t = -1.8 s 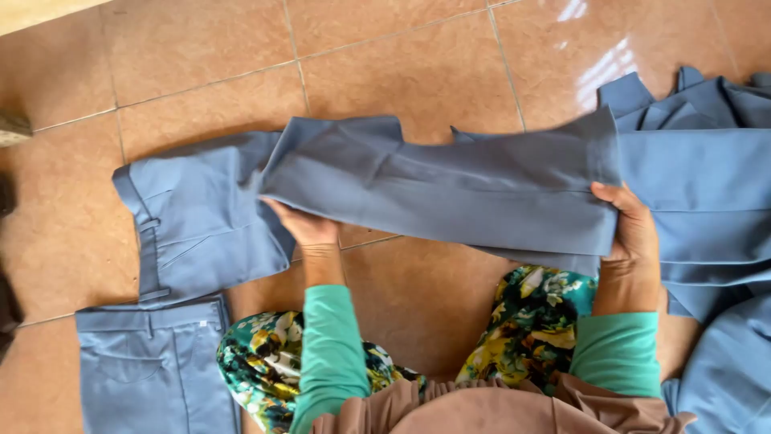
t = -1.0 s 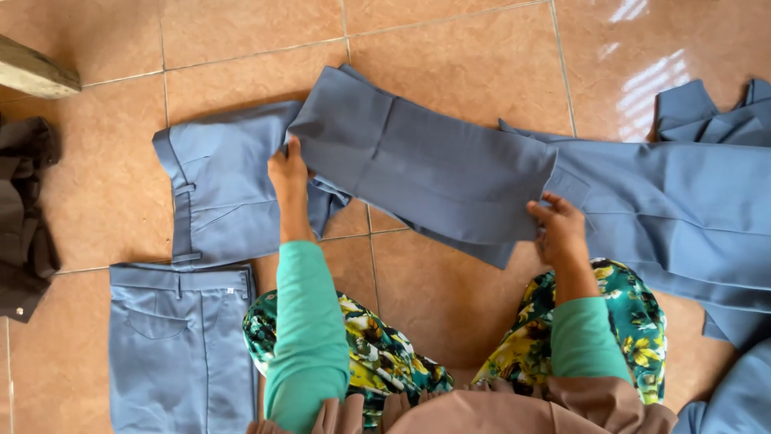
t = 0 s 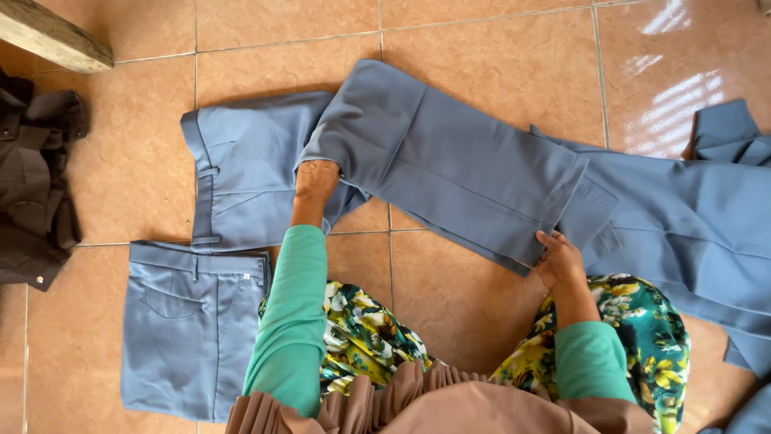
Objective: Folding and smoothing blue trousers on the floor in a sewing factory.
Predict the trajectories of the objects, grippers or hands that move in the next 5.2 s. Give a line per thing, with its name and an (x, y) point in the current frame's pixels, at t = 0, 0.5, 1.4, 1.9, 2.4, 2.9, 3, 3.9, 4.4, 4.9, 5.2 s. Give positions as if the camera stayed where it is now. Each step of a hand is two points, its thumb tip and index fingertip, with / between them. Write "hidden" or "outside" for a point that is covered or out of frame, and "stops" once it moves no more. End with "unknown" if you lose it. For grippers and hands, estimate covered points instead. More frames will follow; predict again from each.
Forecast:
blue trousers: (379, 157) (378, 157) (374, 165) (374, 174) (381, 197) (387, 196) (389, 194) (393, 192) (432, 183) (531, 194) (472, 193)
left hand: (335, 168)/(331, 170) (368, 182)/(359, 185) (347, 187)/(338, 203) (351, 207)/(332, 203) (383, 259)/(374, 264) (474, 198)/(469, 172) (455, 192)/(449, 167) (447, 204)/(432, 178) (472, 209)/(448, 186) (589, 249)/(581, 214) (543, 201)/(543, 186)
right hand: (542, 230)/(547, 227) (543, 232)/(579, 215) (537, 239)/(542, 239) (547, 218)/(560, 222) (573, 203)/(592, 196) (481, 201)/(490, 176) (484, 203)/(494, 177) (568, 203)/(600, 191) (702, 193)/(708, 163) outside (657, 161)/(668, 118)

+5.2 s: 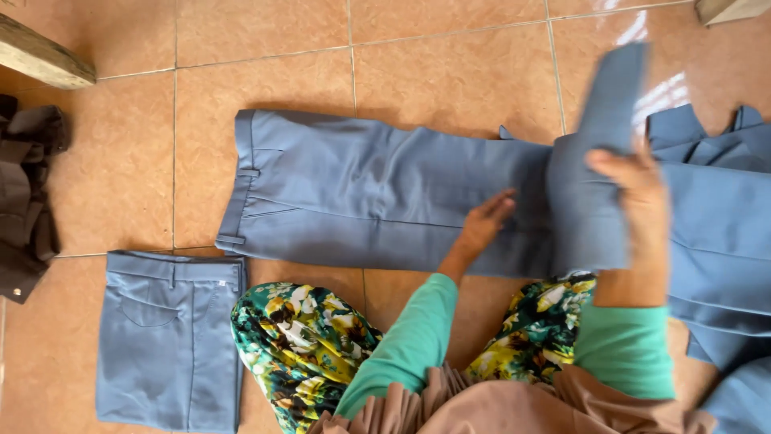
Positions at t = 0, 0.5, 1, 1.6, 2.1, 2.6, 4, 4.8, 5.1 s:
blue trousers: (434, 195) (401, 198) (405, 201) (404, 201) (404, 196) (399, 202) (456, 224) (426, 230) (425, 222)
left hand: (507, 207)/(509, 193) (412, 204)/(404, 197) (454, 224)/(447, 193) (398, 215)/(390, 195) (260, 207)/(250, 212) (246, 232)/(232, 234) (483, 307)/(451, 252) (364, 239)/(351, 227) (348, 229)/(336, 209)
right hand: (594, 165)/(605, 127) (460, 201)/(467, 180) (481, 214)/(489, 192) (443, 226)/(453, 201) (427, 222)/(436, 198) (426, 227)/(433, 203) (611, 234)/(608, 201) (455, 261)/(457, 242) (516, 299)/(516, 292)

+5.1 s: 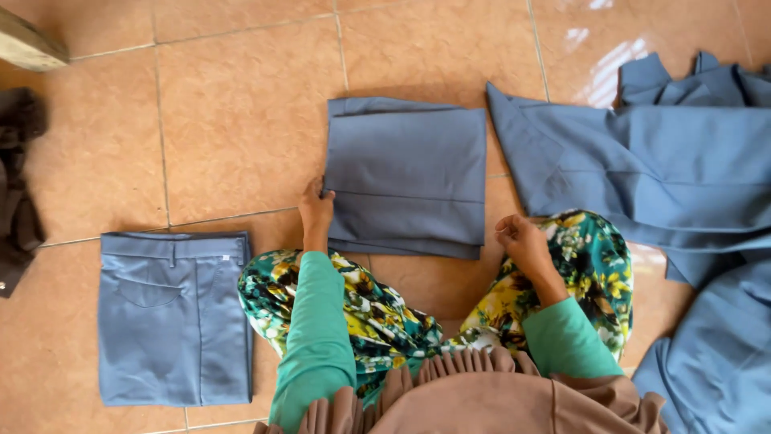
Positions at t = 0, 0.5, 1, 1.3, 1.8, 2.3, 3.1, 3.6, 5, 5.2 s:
blue trousers: (406, 178) (398, 182) (397, 188) (402, 187) (404, 184) (408, 164) (409, 169) (405, 166) (336, 214) (357, 186)
left hand: (332, 192)/(318, 174) (438, 125)/(448, 109) (458, 125)/(451, 120) (467, 119)/(448, 117) (478, 115)/(472, 112) (482, 86)/(473, 96) (424, 225)/(419, 238) (369, 225)/(347, 222) (325, 225)/(307, 220) (395, 184)/(369, 165)
right hand: (499, 237)/(498, 230) (477, 251)/(486, 233) (477, 253)/(487, 246) (479, 252)/(487, 246) (482, 250)/(489, 244) (494, 244)/(499, 238) (493, 244)/(496, 237) (433, 256)/(433, 221) (419, 265)/(416, 258) (426, 248)/(435, 234)

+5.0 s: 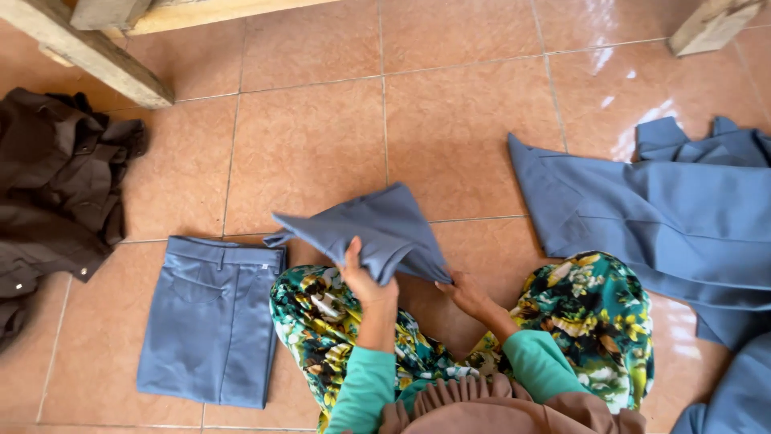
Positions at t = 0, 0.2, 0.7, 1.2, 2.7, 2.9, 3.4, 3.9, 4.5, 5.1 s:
blue trousers: (367, 231) (389, 208) (438, 207) (434, 208) (444, 194) (446, 196) (438, 185) (438, 185) (438, 185) (447, 206)
left hand: (357, 232)/(342, 230) (421, 200)/(400, 184) (373, 235)/(351, 228) (367, 228)/(359, 229) (372, 234)/(372, 254) (368, 240)/(364, 241) (391, 206)/(377, 184) (436, 173)/(427, 148) (418, 210)/(408, 190) (406, 218)/(379, 220)
right hand: (439, 285)/(437, 279) (446, 266)/(457, 259) (480, 253)/(502, 232) (476, 223)/(487, 201) (395, 127)/(404, 119) (393, 128)/(402, 119) (413, 125)/(413, 103) (475, 143)/(491, 122) (475, 220)/(487, 199) (493, 214)/(513, 206)

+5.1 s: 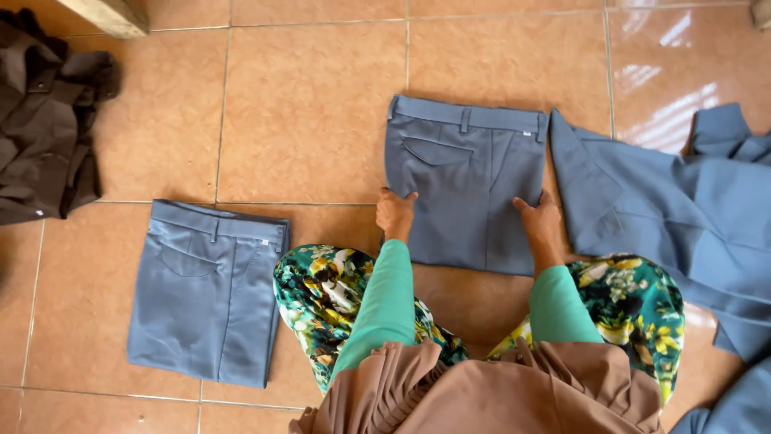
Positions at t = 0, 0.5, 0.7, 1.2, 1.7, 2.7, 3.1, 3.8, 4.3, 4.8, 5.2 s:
blue trousers: (465, 187) (428, 171) (341, 177) (210, 275) (224, 274) (243, 238) stops
blue trousers: (693, 223) (693, 223) (693, 223) (693, 223) (693, 223) (693, 223) (693, 223) (693, 223) (693, 223) (693, 223) (738, 176)
left hand: (417, 195)/(387, 194) (371, 172)/(355, 171) (283, 177)/(260, 174) (181, 286)/(167, 290) (197, 291)/(171, 288) (198, 292)/(153, 278) (251, 249)/(228, 243) (365, 183)/(350, 168) (524, 187)/(512, 166) (702, 265)/(702, 243) (763, 235)/(738, 223)
right hand: (514, 201)/(537, 193) (469, 181)/(474, 161) (374, 180)/(386, 155) (255, 298)/(276, 274) (282, 306)/(304, 283) (264, 279)/(263, 239) (268, 247)/(258, 219) (399, 196)/(409, 165) (551, 205)/(583, 184) outside outside

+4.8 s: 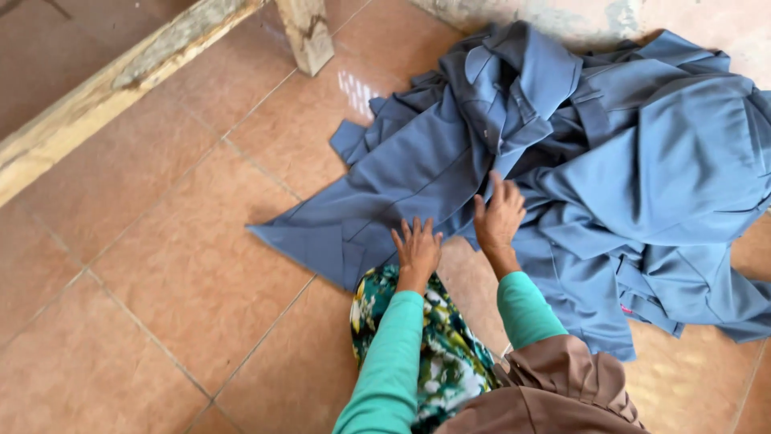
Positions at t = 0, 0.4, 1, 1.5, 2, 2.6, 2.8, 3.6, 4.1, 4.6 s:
blue trousers: (440, 157) (431, 141) (419, 164) (414, 165) (362, 191) (334, 205) (331, 220) (295, 256) (254, 304) (190, 368)
left hand: (440, 234)/(429, 220) (433, 197)/(425, 196) (415, 197)/(396, 165) (314, 212)/(328, 205) (259, 262)/(269, 255) (225, 256)/(251, 263) (213, 294)/(247, 299) (185, 378)/(201, 378) (190, 397)/(226, 380) outside
right hand: (475, 198)/(494, 171) (470, 161)/(500, 120) (462, 173)/(480, 154) (449, 98)/(447, 99) (332, 130)/(334, 130) (264, 169)/(263, 160) (246, 288)/(227, 281) (290, 314)/(269, 311) (252, 368)/(236, 370) (281, 353)/(264, 353)

